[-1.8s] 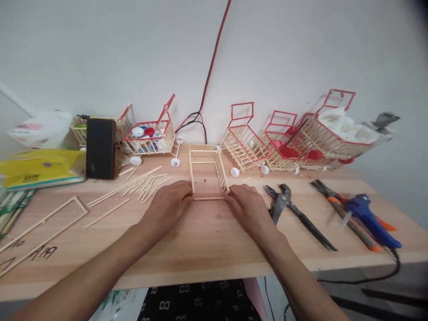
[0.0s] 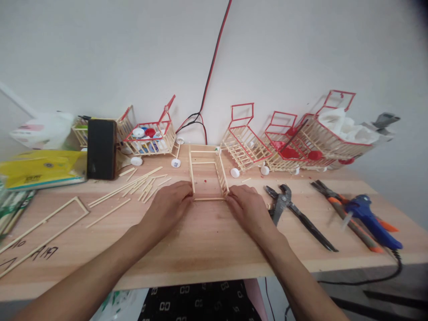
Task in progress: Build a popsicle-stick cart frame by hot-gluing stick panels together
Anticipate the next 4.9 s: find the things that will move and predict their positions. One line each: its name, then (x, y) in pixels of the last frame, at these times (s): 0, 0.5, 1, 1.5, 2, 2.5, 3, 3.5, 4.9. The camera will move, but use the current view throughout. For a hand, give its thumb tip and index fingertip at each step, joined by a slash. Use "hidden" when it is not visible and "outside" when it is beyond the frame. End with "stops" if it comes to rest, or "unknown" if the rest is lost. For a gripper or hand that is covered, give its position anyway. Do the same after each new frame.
wooden stick cart frame: (208, 175) (208, 175) (209, 172) (213, 170) (213, 195) (213, 205) (212, 190) stops
left hand: (189, 196)/(189, 204) (189, 196)/(189, 204) (190, 194)/(189, 203) (193, 195)/(195, 201) (190, 226)/(196, 228) (191, 235)/(194, 238) (188, 221)/(188, 229) (191, 212)/(190, 220) (190, 213)/(192, 219)
right hand: (228, 196)/(231, 203) (228, 196)/(231, 204) (228, 195)/(232, 204) (234, 196)/(235, 203) (238, 223)/(236, 228) (237, 231)/(236, 239) (233, 219)/(233, 225) (231, 209)/(231, 217) (231, 212)/(234, 222)

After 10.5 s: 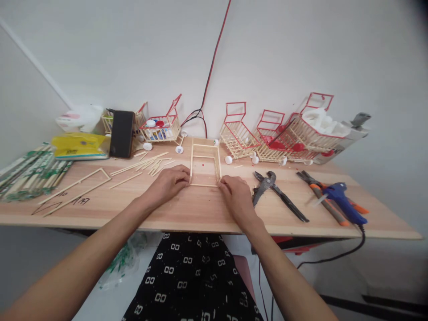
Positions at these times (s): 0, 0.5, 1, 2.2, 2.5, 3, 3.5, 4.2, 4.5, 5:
left hand: (189, 182)/(189, 187) (189, 182)/(189, 187) (189, 182)/(189, 187) (190, 182)/(189, 187) (190, 182)/(189, 187) (190, 182)/(189, 187) (189, 182)/(188, 187) (189, 183)/(188, 187) (188, 182)/(187, 185) (159, 164)/(164, 164)
right hand: (220, 183)/(222, 191) (221, 183)/(223, 192) (221, 184)/(222, 192) (221, 183)/(222, 191) (221, 183)/(222, 191) (221, 182)/(222, 191) (221, 183)/(223, 192) (221, 183)/(221, 189) (221, 184)/(221, 185) (226, 184)/(224, 182)

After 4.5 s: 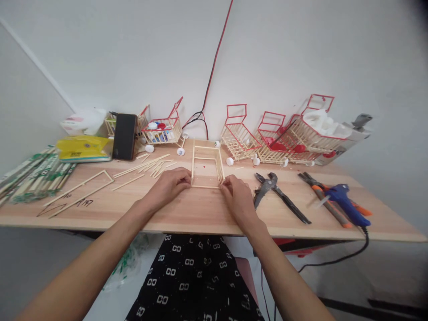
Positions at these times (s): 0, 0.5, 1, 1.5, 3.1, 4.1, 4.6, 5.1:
blue hot glue gun: (345, 202) (345, 202) (345, 202) (344, 199) (383, 177) (260, 193) (261, 194) (263, 195)
thin wooden stick: (128, 183) (128, 183) (132, 178) (137, 173) (177, 165) (211, 191) stops
left hand: (190, 184)/(189, 187) (162, 167)/(166, 166) (129, 180)/(128, 183) (127, 178)/(129, 181) (175, 174)/(175, 170) (213, 195)/(216, 195) (211, 195)/(213, 193) (211, 195)/(212, 194)
right hand: (223, 186)/(222, 187) (228, 185)/(225, 183) (287, 191)/(285, 187) (339, 209)/(345, 206) (355, 184)/(344, 182) (252, 202)/(246, 217) (253, 205)/(253, 223) (255, 207)/(255, 227)

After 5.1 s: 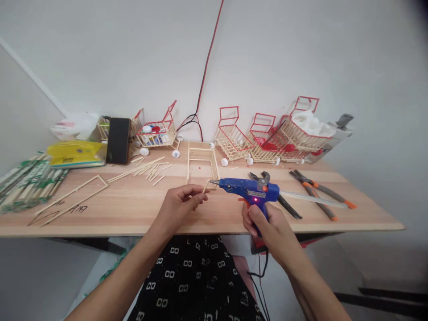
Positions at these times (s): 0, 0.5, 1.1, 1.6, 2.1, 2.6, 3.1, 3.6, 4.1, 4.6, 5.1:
blue hot glue gun: (255, 193) (255, 194) (253, 195) (253, 193) (313, 177) (322, 186) (330, 195) stops
thin wooden stick: (203, 192) (204, 192) (205, 193) (203, 193) (190, 188) (203, 192) (211, 196) (201, 179) stops
left hand: (206, 195)/(208, 194) (207, 197)/(208, 195) (206, 197)/(208, 195) (206, 197)/(207, 195) (195, 192)/(192, 189) (207, 194)/(205, 193) (213, 194)/(213, 193) (189, 187)/(187, 185) stops
right hand: (248, 205)/(249, 224) (248, 204)/(251, 225) (247, 205)/(248, 223) (247, 203)/(247, 219) (308, 188)/(316, 180) unknown

